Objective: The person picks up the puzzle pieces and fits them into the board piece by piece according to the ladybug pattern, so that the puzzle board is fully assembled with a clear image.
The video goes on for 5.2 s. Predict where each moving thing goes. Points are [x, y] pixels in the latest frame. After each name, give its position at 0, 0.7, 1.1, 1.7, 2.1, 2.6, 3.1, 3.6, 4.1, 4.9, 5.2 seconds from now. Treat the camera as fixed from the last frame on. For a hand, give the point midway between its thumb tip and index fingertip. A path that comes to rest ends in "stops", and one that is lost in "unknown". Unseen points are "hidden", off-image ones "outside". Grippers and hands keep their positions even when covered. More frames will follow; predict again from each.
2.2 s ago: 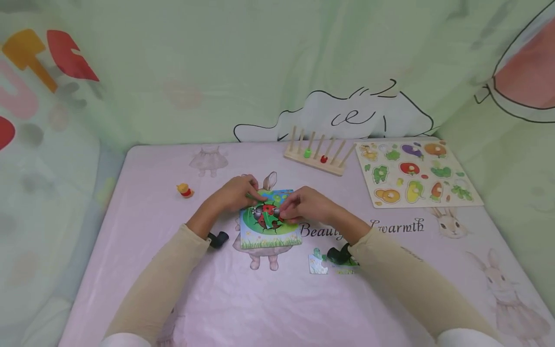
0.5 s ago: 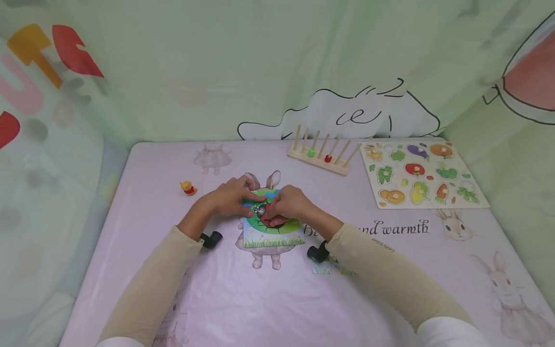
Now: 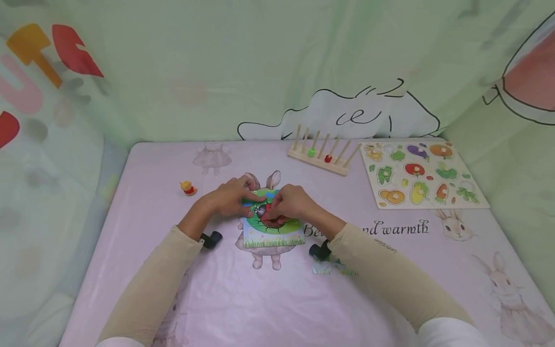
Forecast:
right hand: [283, 216] [285, 215] [286, 215] [287, 216] [294, 214] [305, 211] [308, 210] [309, 211] [312, 214] [330, 252] [330, 254]

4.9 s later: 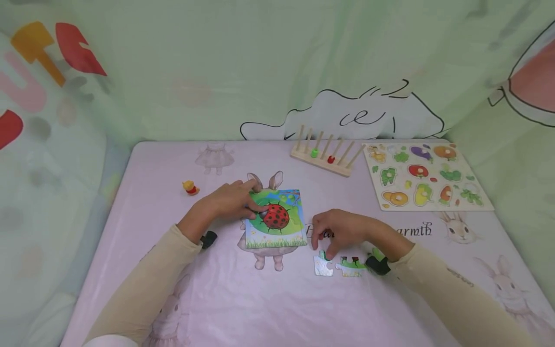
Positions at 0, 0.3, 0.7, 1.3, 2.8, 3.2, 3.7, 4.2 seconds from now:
pale blue and green corner puzzle piece: [323, 265] [323, 264] [322, 263] [322, 263] [304, 241] [277, 232] [261, 233] [258, 233]
right hand: [333, 253] [333, 255] [334, 254] [334, 250] [313, 233] [289, 222] [278, 225] [277, 229]

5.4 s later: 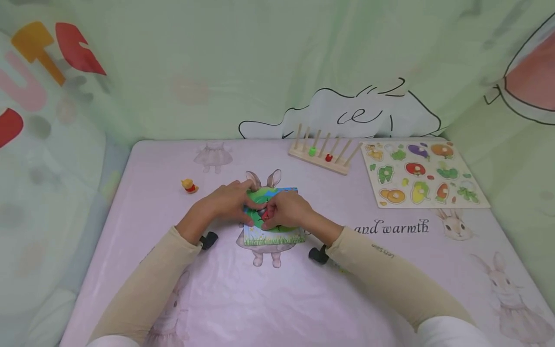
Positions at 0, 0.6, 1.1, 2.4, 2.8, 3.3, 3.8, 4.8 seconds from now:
right hand: [282, 224] [282, 224] [287, 218] [286, 220] [289, 219] [306, 231] [338, 247] [352, 254]

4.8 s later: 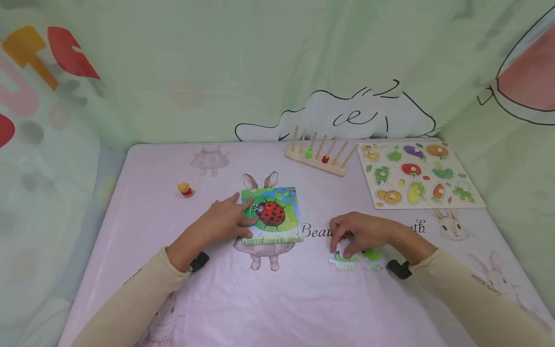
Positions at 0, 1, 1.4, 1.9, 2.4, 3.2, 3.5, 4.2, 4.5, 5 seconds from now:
puzzle piece with black ladybug legs: [343, 261] [338, 251] [335, 246] [310, 230] [284, 223] [271, 230] stops
right hand: [350, 256] [350, 250] [343, 242] [318, 224] [299, 220] [291, 225] [291, 227] [293, 226] stops

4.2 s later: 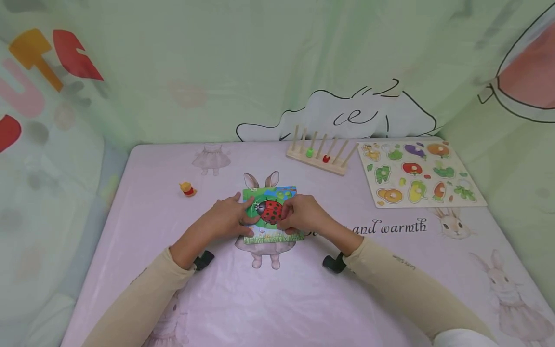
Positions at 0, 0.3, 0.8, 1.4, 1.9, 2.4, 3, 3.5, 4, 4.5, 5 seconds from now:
right hand: [294, 224] [296, 221] [296, 224] [290, 215] [290, 215] [289, 214] [289, 213] [288, 214] [291, 213] [319, 220] [351, 239]

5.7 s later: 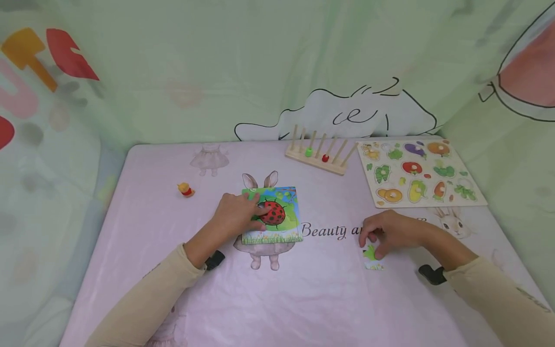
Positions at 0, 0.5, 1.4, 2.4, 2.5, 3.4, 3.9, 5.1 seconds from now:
light green leaf corner puzzle piece: [372, 256] [367, 253] [363, 246] [310, 218] [304, 217] [290, 225] stops
left hand: [280, 219] [279, 217] [280, 217] [280, 218] [280, 218] [281, 218] [281, 218] [293, 216]
right hand: [379, 252] [377, 247] [376, 238] [322, 212] [317, 211] [305, 222] [305, 221] [301, 219]

